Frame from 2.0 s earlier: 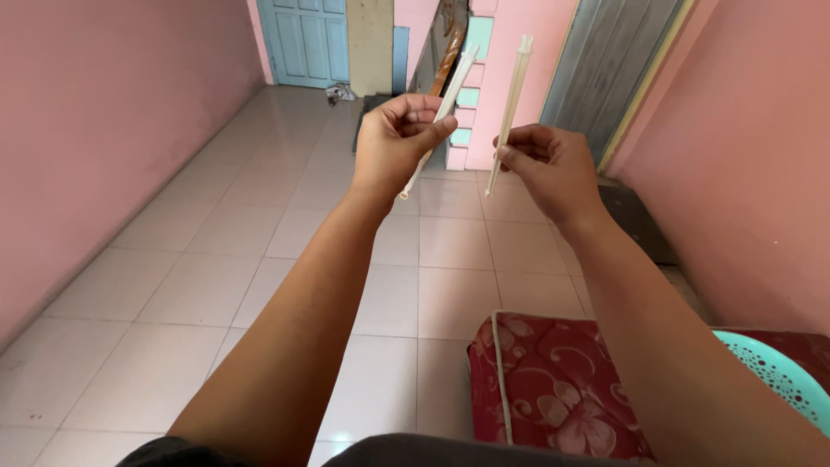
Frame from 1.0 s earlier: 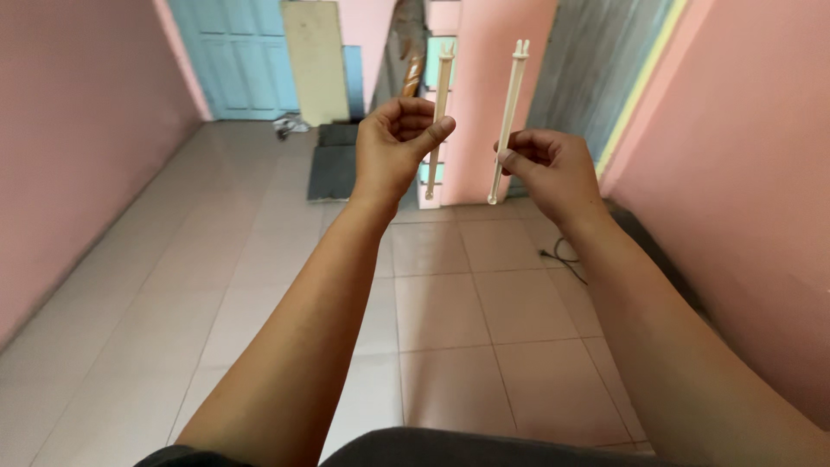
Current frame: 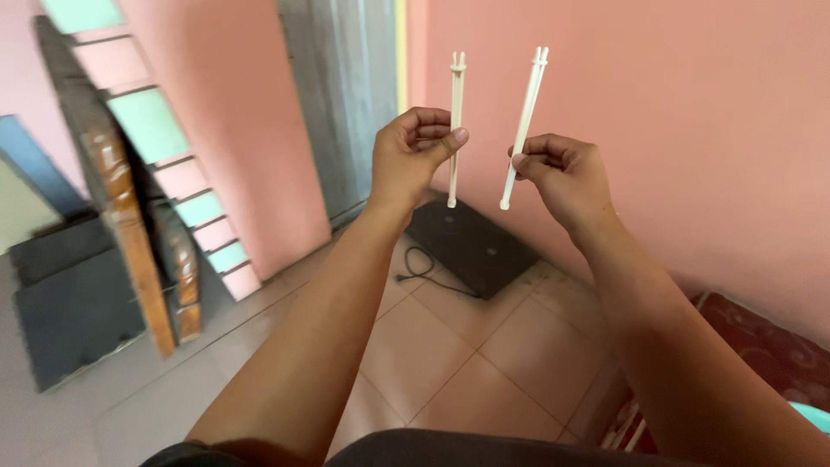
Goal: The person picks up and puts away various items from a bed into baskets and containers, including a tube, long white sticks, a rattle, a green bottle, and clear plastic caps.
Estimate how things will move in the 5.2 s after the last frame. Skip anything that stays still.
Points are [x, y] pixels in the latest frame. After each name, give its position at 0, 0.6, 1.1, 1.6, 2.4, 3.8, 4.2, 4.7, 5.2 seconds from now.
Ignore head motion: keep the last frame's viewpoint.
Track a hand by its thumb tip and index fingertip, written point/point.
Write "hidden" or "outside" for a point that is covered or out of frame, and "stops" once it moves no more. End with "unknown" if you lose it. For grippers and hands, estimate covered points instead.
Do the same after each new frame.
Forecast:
long white plastic stick: [455, 130] [524, 35] [595, 30] [669, 43] [763, 79] [759, 169] [726, 212] [692, 247] [678, 251]
long white plastic stick: [523, 128] [567, 50] [620, 30] [668, 33] [746, 49] [738, 82] [715, 97] [699, 157] [689, 202]
left hand: [466, 129]/[455, 118] [524, 37]/[524, 31] [593, 33]/[599, 28] [667, 43]/[674, 41] [759, 78]/[773, 78] [751, 169]/[768, 169] [715, 211]/[727, 213] [687, 245]/[695, 249] [674, 248]/[682, 252]
right hand: [520, 159]/[514, 155] [556, 74]/[556, 75] [618, 64]/[621, 64] [672, 74]/[679, 75] [760, 112]/[765, 115] [749, 192]/[756, 198] [705, 240]/[710, 247] [649, 292]/[647, 299] [643, 318]/[653, 335]

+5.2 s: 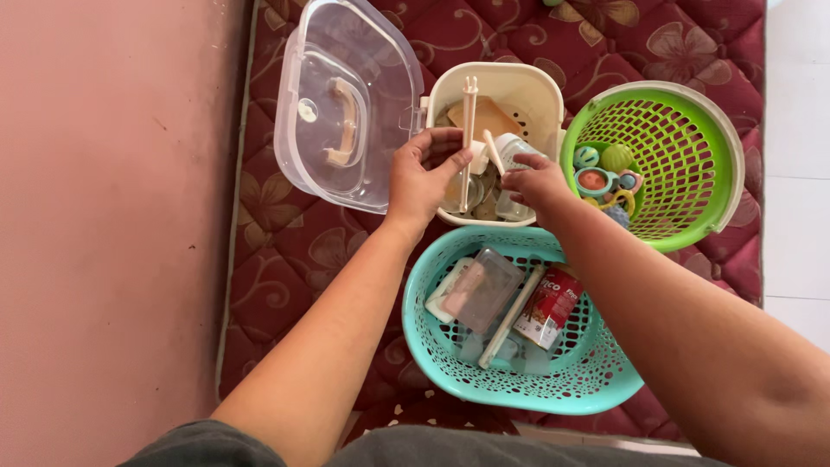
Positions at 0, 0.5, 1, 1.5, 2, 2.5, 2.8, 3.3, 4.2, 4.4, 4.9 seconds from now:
long white plastic stick: [467, 143] [471, 150] [447, 120] hidden hidden hidden hidden hidden hidden hidden hidden
long white plastic stick: [497, 158] [556, 171] [637, 188] [637, 188] [637, 188] [637, 188] [637, 188] hidden hidden hidden hidden
left hand: [469, 151]/[463, 134] [474, 149]/[470, 140] [470, 131]/[463, 125] [521, 112]/[511, 91] outside outside unknown
right hand: [507, 178]/[515, 160] [509, 188]/[513, 169] [523, 203]/[527, 184] [552, 172]/[564, 141] [820, 25]/outside unknown

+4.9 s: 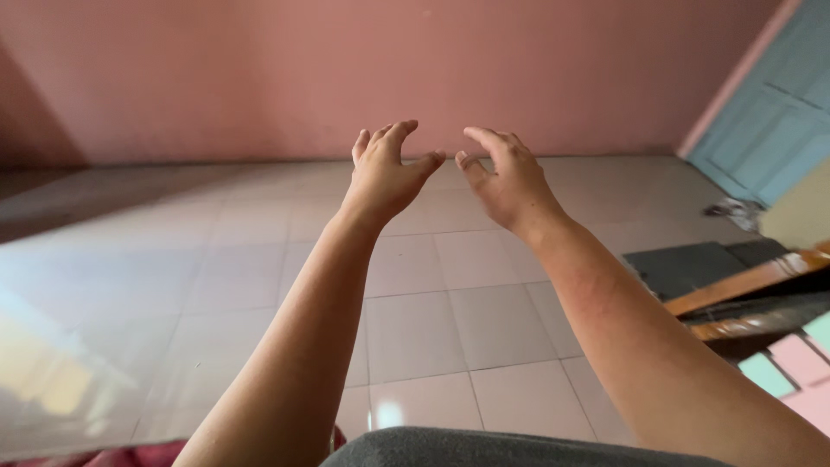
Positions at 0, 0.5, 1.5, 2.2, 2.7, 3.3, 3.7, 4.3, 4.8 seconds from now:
left hand: [443, 159]/[410, 125] [460, 143]/[438, 115] [319, 41]/[286, 15] outside outside outside unknown
right hand: [459, 157]/[470, 131] [491, 133]/[504, 115] [346, 17]/[349, 4] outside outside outside outside unknown

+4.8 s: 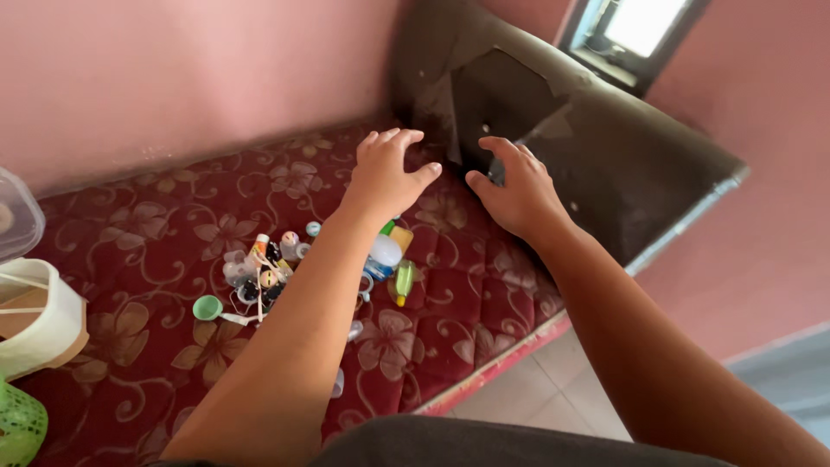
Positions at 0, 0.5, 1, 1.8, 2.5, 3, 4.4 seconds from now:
double-ended pastel baby rattle: [354, 248] [354, 248] [354, 248] [354, 248] [353, 251] [353, 219] outside
left hand: [434, 171]/[415, 135] [357, 124]/[333, 103] [316, 143]/[293, 134] [359, 232]/[354, 230] [368, 249]/[359, 255] [364, 229]/[357, 221] [298, 13]/[302, 4]
right hand: [470, 177]/[485, 139] [416, 124]/[420, 96] [364, 131]/[358, 116] [375, 217]/[369, 210] [383, 235]/[377, 221] [378, 214]/[373, 198] outside/[306, 2]

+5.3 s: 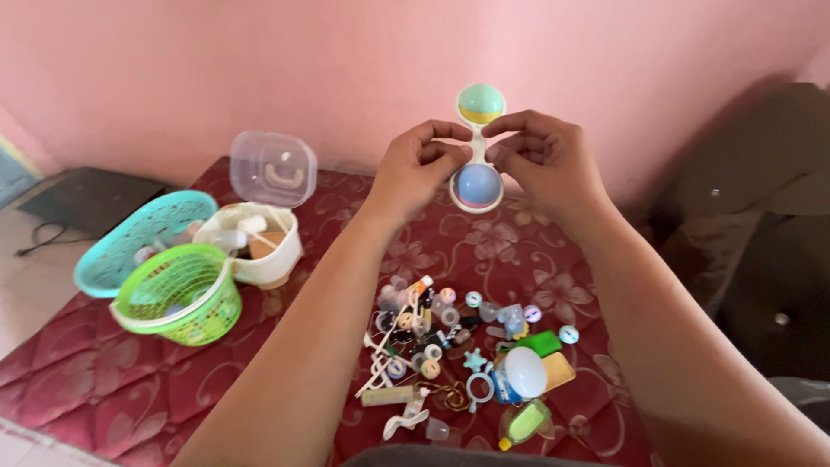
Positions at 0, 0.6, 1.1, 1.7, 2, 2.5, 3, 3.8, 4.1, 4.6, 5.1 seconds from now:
double-ended pastel baby rattle: [479, 147] [359, 183] [143, 196] outside outside outside outside outside outside outside outside
left hand: [466, 152]/[468, 137] [340, 187]/[358, 176] [130, 220]/[138, 204] outside outside outside outside outside outside outside outside
right hand: [496, 154]/[490, 137] [388, 188]/[378, 166] [141, 211]/[139, 201] outside outside outside outside outside outside outside outside

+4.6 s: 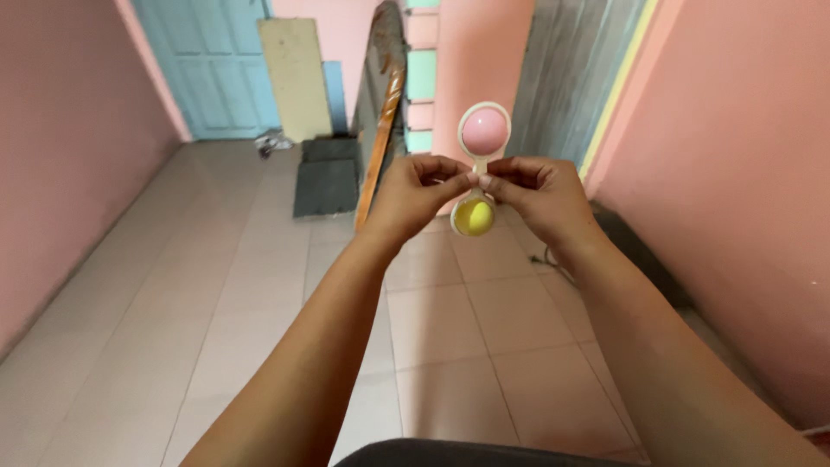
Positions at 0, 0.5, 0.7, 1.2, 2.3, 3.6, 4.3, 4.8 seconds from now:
double-ended pastel baby rattle: [479, 173] [533, 86] [553, 75] [605, 50] outside outside outside outside
left hand: [475, 177]/[471, 173] [526, 86]/[528, 89] [545, 75]/[548, 78] [599, 50]/[602, 55] outside outside outside outside
right hand: [485, 180]/[483, 173] [536, 87]/[537, 89] [554, 77]/[555, 79] [603, 50]/[607, 49] outside outside outside outside

